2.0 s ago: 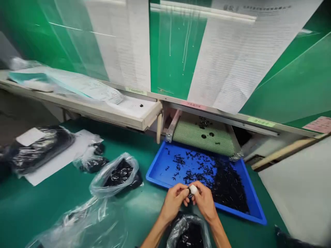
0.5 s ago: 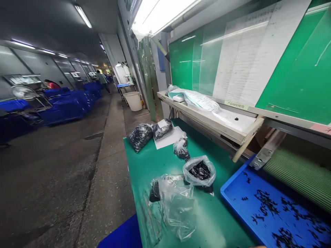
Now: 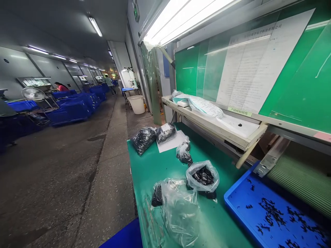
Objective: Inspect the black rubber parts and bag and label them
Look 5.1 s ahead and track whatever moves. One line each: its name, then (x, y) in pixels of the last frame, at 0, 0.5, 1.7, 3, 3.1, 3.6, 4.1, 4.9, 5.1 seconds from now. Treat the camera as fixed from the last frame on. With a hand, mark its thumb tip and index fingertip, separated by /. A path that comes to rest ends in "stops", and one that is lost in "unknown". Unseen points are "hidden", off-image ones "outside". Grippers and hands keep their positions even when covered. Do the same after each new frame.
stack of black rubber discs: hidden outside outside outside outside (287, 220) (276, 211) (301, 231) (294, 226)

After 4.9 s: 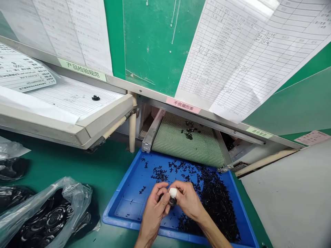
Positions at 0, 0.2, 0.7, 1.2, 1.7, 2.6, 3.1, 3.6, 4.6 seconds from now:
stack of black rubber discs: (171, 200) (167, 198) (158, 195) (167, 194) (169, 198) (157, 197) (167, 195) (161, 194) (164, 201)
left hand: (169, 191)/(167, 185) (172, 192)/(169, 182) (161, 186)/(161, 183) (169, 189)/(171, 187) (170, 188)/(174, 193) (160, 188)/(160, 184) (169, 188)/(171, 186) (164, 187)/(164, 180) (167, 186)/(167, 195)
right hand: (171, 190)/(167, 196) (182, 180)/(174, 178) (196, 137)/(190, 132) (173, 186)/(166, 186) (174, 189)/(167, 194) (197, 131)/(196, 131) (171, 187)/(170, 189) (196, 144)/(189, 140) (170, 190)/(163, 195)

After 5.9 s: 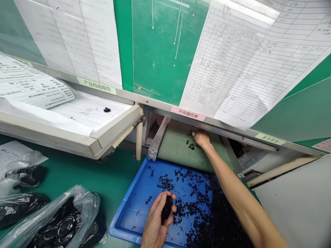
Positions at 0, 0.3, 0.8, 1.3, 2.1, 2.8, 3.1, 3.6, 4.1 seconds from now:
stack of black rubber discs: (167, 208) (166, 210) (173, 208) (177, 210) (167, 210) (177, 211) (178, 215) (167, 209) (167, 211)
left hand: (167, 193)/(170, 194) (167, 196)/(168, 195) (176, 197)/(179, 198) (178, 199)/(181, 208) (168, 194)/(169, 193) (178, 197)/(180, 207) (181, 199)/(182, 205) (169, 192)/(171, 196) (170, 196)/(170, 196)
right hand: (193, 132)/(192, 131) (191, 133)/(191, 132) (179, 190)/(172, 189) (182, 196)/(178, 203) (193, 131)/(194, 130) (181, 203)/(173, 197) (184, 198)/(176, 201) (191, 127)/(187, 124) (189, 130)/(186, 129)

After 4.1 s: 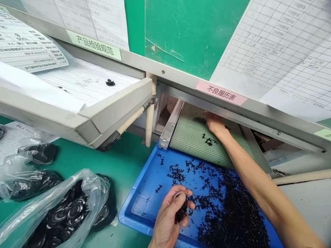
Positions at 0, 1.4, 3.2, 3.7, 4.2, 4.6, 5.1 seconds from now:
stack of black rubber discs: (180, 207) outside hidden hidden hidden hidden hidden
small black rubber part: hidden (232, 168) (233, 151) outside outside outside hidden
left hand: (185, 191)/(183, 190) outside (222, 153)/(221, 153) outside/(256, 238) outside outside (210, 216)/(206, 211)
right hand: (207, 117)/(202, 117) outside/(245, 247) unknown

